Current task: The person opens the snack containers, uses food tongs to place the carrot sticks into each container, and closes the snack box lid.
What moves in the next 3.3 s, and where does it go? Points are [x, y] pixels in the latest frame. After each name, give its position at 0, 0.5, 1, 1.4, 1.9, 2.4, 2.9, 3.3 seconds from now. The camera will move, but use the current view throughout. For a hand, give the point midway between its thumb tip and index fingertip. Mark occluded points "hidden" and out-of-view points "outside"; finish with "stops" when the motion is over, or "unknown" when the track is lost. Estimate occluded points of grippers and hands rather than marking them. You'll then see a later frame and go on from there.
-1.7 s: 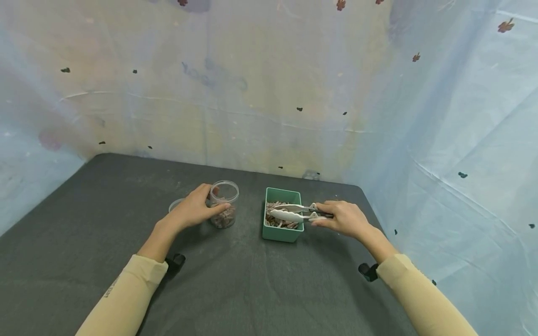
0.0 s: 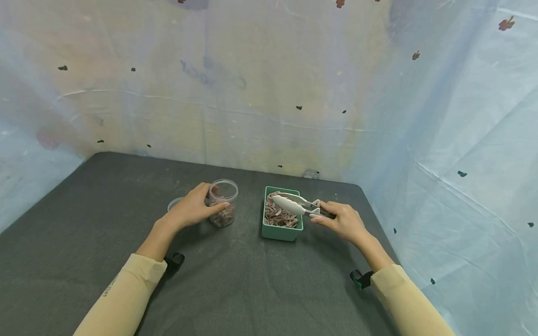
white-tipped food tongs: [305, 207] [303, 203] [301, 198] [297, 195] [287, 189] [273, 184] [259, 183] [252, 185]
bunch of pinkish-brown snack sticks: [275, 198] [272, 192] [269, 186] [262, 183] [252, 178] [237, 173] [224, 172] [216, 174]
right hand: [314, 212] [313, 208] [309, 202] [304, 199] [294, 193] [281, 188] [268, 186] [260, 188]

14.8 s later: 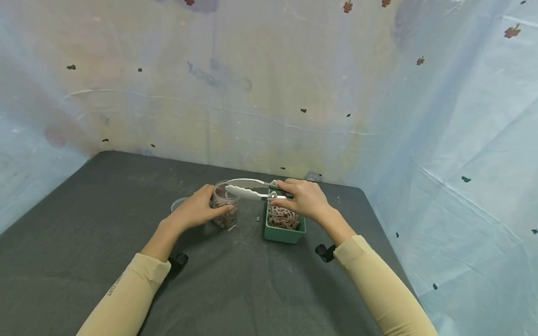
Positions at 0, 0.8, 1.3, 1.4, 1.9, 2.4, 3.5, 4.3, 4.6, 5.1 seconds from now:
white-tipped food tongs: [261, 193] [300, 206] [305, 214] [306, 214] [303, 215] [302, 213] [303, 211] [304, 213] stops
right hand: [271, 194] [307, 203] [310, 205] [310, 205] [305, 206] [303, 204] [305, 208] [308, 212] [310, 212] [315, 210]

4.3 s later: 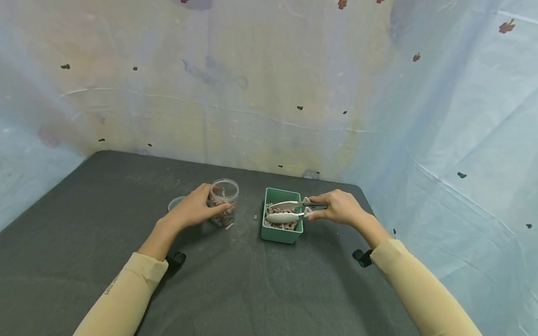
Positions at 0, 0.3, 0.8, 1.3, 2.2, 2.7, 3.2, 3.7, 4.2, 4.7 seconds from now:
white-tipped food tongs: [301, 211] [303, 212] [305, 209] [308, 206] [313, 200] [311, 195] [305, 189] [293, 184] [278, 180] [265, 180]
bunch of pinkish-brown snack sticks: [277, 211] [277, 210] [278, 204] [280, 198] [281, 189] [281, 185] [274, 178] [262, 173] [247, 171] [235, 172]
right hand: [306, 210] [307, 210] [312, 207] [317, 206] [322, 201] [322, 197] [316, 191] [304, 185] [289, 181] [276, 180]

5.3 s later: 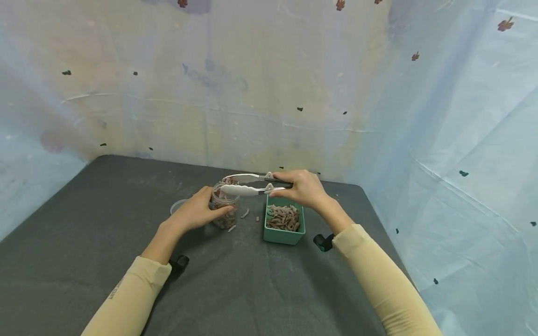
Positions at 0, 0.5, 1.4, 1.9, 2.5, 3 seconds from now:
white-tipped food tongs: [258, 188] [258, 191] [282, 188] [305, 203] [304, 215] [301, 213]
bunch of pinkish-brown snack sticks: [230, 183] [225, 199] stops
right hand: [267, 185] [267, 187] [291, 187] [314, 200] [310, 210] [305, 211]

